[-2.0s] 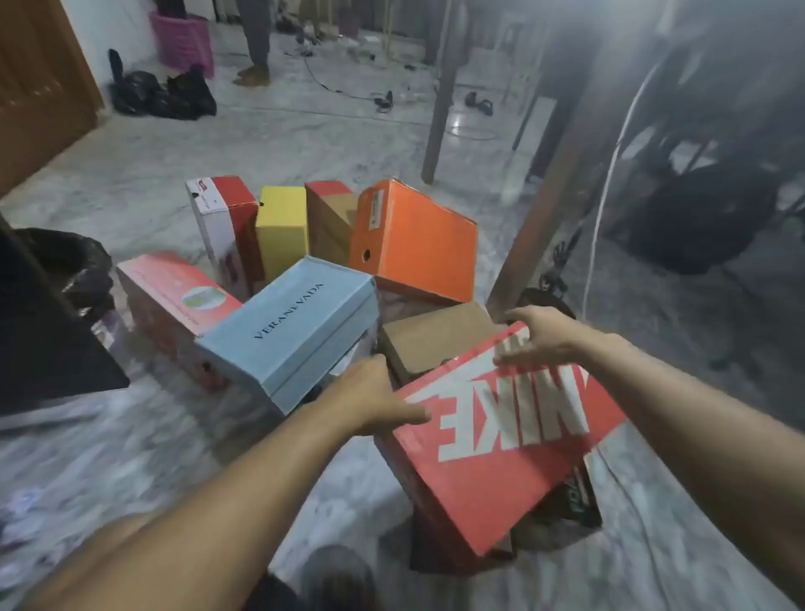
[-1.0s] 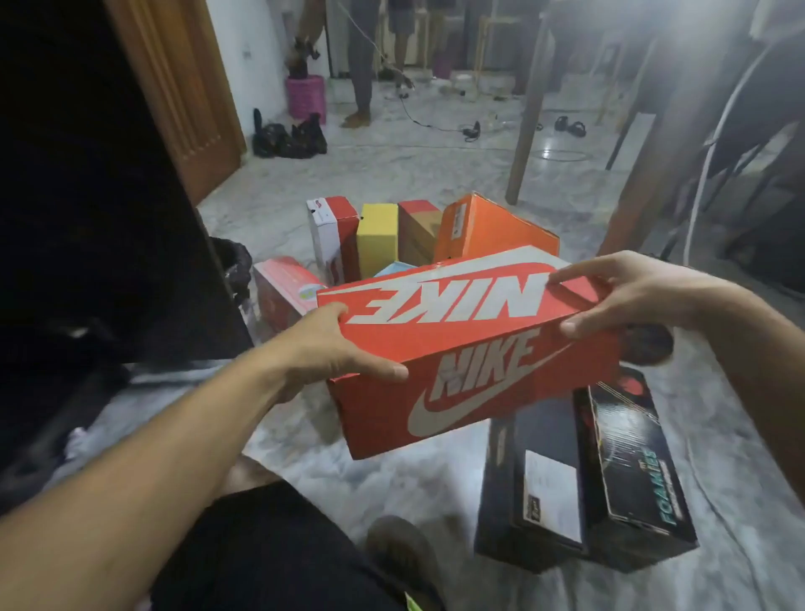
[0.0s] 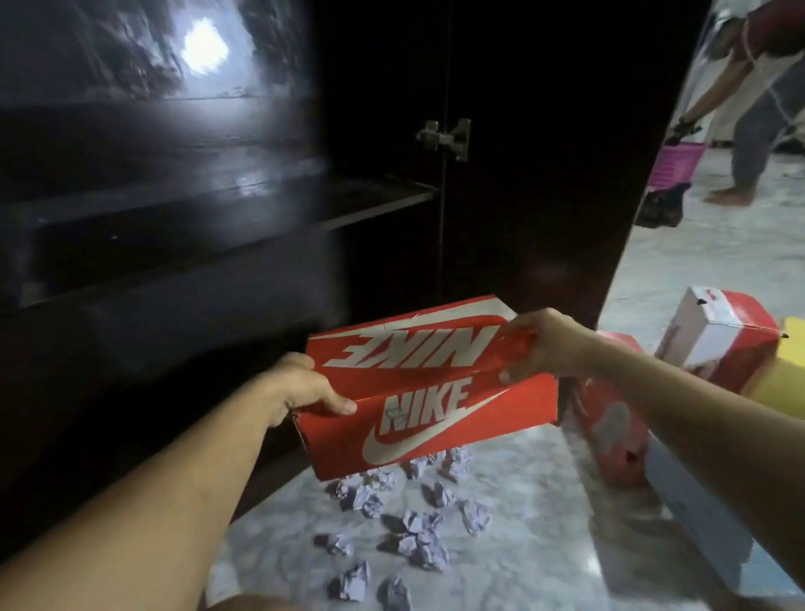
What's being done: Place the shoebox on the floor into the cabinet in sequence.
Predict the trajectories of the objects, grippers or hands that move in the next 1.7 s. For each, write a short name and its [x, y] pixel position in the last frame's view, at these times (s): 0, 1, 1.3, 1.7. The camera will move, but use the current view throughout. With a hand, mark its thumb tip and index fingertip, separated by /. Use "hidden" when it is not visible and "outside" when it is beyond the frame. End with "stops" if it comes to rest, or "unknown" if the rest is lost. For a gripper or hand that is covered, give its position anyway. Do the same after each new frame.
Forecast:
red Nike shoebox: [425, 384] [340, 345] [336, 335] [336, 328]
left hand: [358, 416]/[319, 366] [318, 376]/[297, 367] [301, 368]/[294, 345] [323, 369]/[316, 344]
right hand: [499, 384]/[501, 338] [383, 350]/[375, 341] [387, 355]/[372, 335] [406, 339]/[394, 333]

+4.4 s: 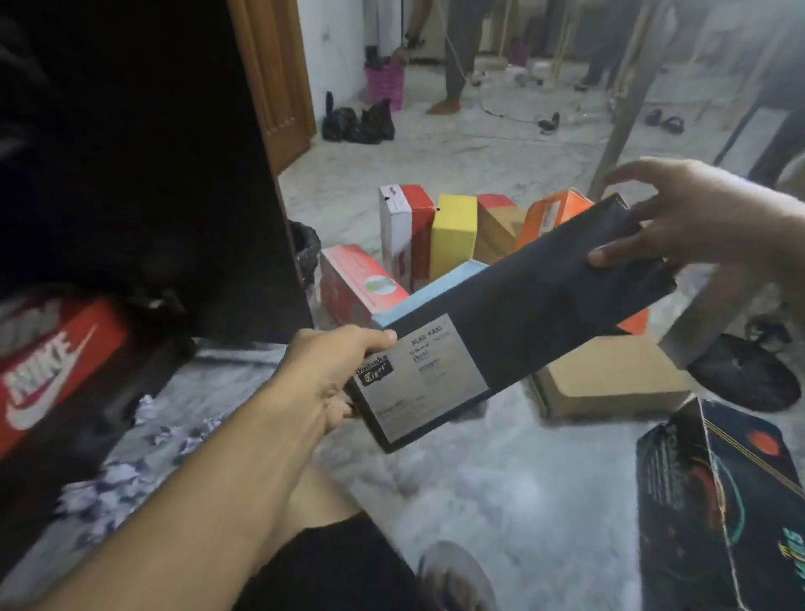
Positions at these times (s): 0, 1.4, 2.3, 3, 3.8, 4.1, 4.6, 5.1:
dark navy shoebox with white label: [503, 321] outside outside outside stops
black Foamies shoebox: [723, 504] [723, 504] [723, 504] [723, 504] [723, 504] [752, 514] [674, 465] [672, 448]
left hand: [397, 340]/[386, 342] outside outside [227, 301]/[205, 302] [709, 471]/[667, 455] [705, 503]/[659, 497] [621, 475]/[594, 469] [611, 387]/[576, 404]
right hand: [584, 264]/[588, 193] [51, 288]/[67, 278] [47, 316]/outside [270, 267]/[268, 253] [703, 445]/[728, 437] [690, 478]/[751, 447] [712, 479]/[768, 460] [707, 429]/[762, 424]

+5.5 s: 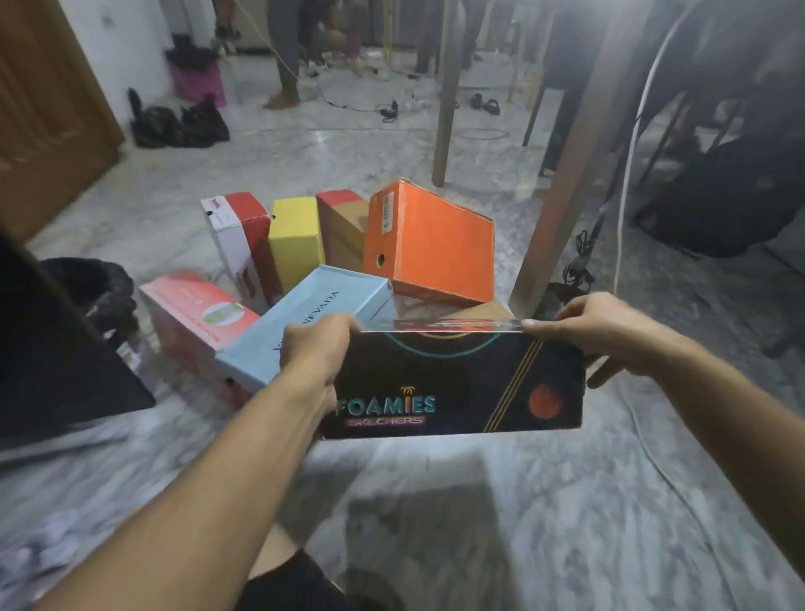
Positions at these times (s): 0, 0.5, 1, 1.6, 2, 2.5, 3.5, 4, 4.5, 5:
black Foamies shoebox: [453, 378] outside outside outside outside outside hidden hidden hidden outside
light blue Veranevada shoebox: [314, 317] [314, 317] [314, 317] [314, 317] [314, 317] [314, 317] [314, 317] [309, 336] [290, 346] outside
left hand: [360, 327]/[348, 321] outside outside unknown
right hand: [516, 325]/[546, 339] [229, 313]/[286, 293] outside outside outside outside [324, 283]/[325, 272] [355, 308]/[364, 277] [328, 294]/[329, 263] outside/[44, 282]

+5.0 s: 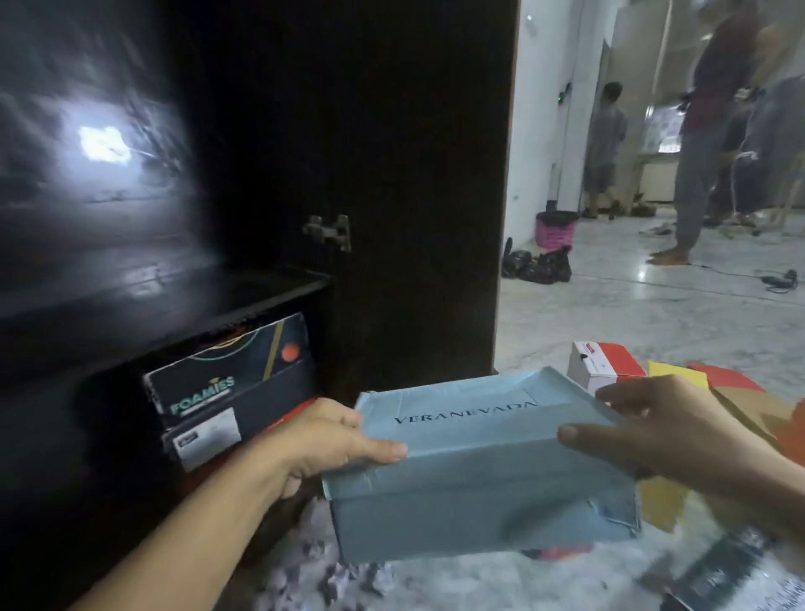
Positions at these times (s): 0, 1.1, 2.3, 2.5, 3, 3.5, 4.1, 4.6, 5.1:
light blue Veranevada shoebox: [481, 464] [238, 272] [258, 272] stops
black and white Skechers shoebox: [736, 573] [736, 573] [736, 573] [736, 573] [736, 573] [738, 585] [671, 581] [629, 602] [623, 544]
left hand: [412, 461]/[387, 441] [189, 245]/[150, 255] [272, 292]/[220, 264] [376, 335]/[347, 333] [623, 531]/[588, 519] outside/[647, 580] [645, 597]/[613, 577] [582, 602]/[562, 590] [546, 485]/[529, 478]
right hand: [557, 440]/[588, 423] [270, 270]/[261, 247] [330, 295]/[331, 282] [413, 333]/[415, 314] [670, 493]/[668, 482] outside/[778, 581] [753, 592]/[759, 571] outside/[722, 599] [725, 519]/[730, 495]

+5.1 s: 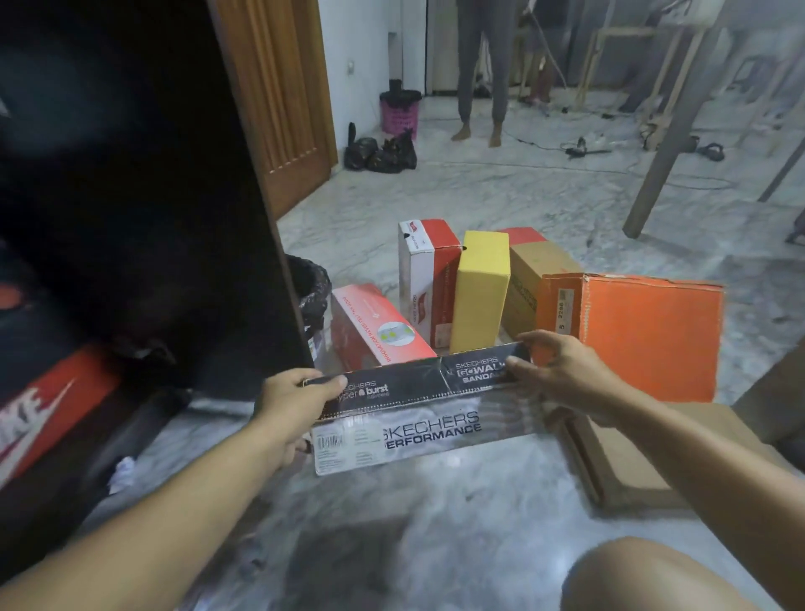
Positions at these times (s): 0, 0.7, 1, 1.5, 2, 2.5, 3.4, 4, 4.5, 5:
black and white Skechers shoebox: [421, 409] [180, 314] outside outside outside outside hidden hidden hidden hidden
plain brown cardboard shoebox: [654, 460] [654, 460] [654, 460] [654, 460] [654, 460] [654, 460] [654, 460] [654, 460] [665, 451] [603, 490]
left hand: [349, 376]/[335, 373] outside outside outside outside outside [343, 259]/[325, 230] [584, 455]/[557, 425] [571, 454]/[542, 439] [540, 475]/[515, 466]
right hand: [502, 360]/[511, 337] [295, 234]/[307, 242] outside/[87, 21] outside outside outside [403, 245]/[404, 238] [651, 461]/[652, 432] [633, 518]/[621, 463] [654, 470]/[683, 459]

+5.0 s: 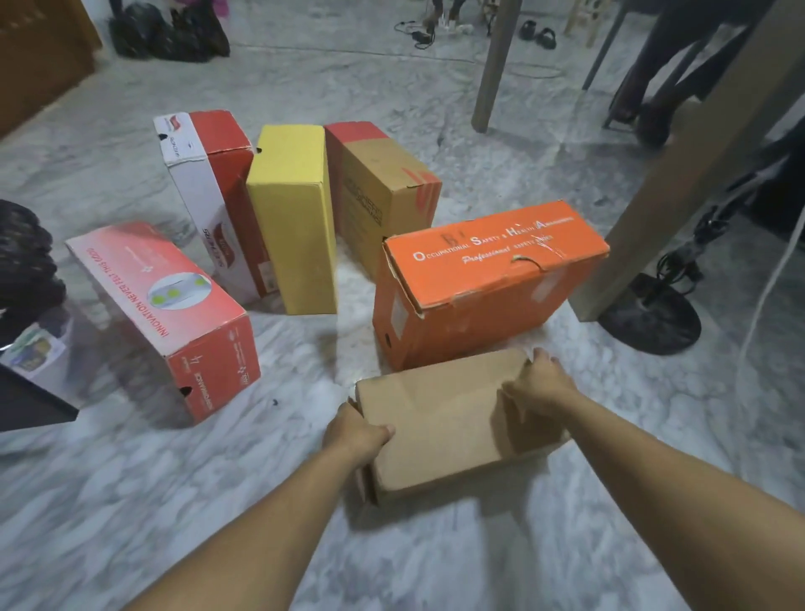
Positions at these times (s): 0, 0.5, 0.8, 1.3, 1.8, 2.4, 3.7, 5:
plain brown cardboard shoebox: [459, 422] [402, 468] [320, 432] [44, 399] hidden hidden hidden hidden
left hand: [392, 427]/[367, 422] [301, 392]/[302, 418] [187, 422]/[167, 390] outside unknown
right hand: [505, 386]/[531, 365] [464, 375]/[490, 389] [419, 392]/[429, 333] [179, 223]/[249, 215] unknown

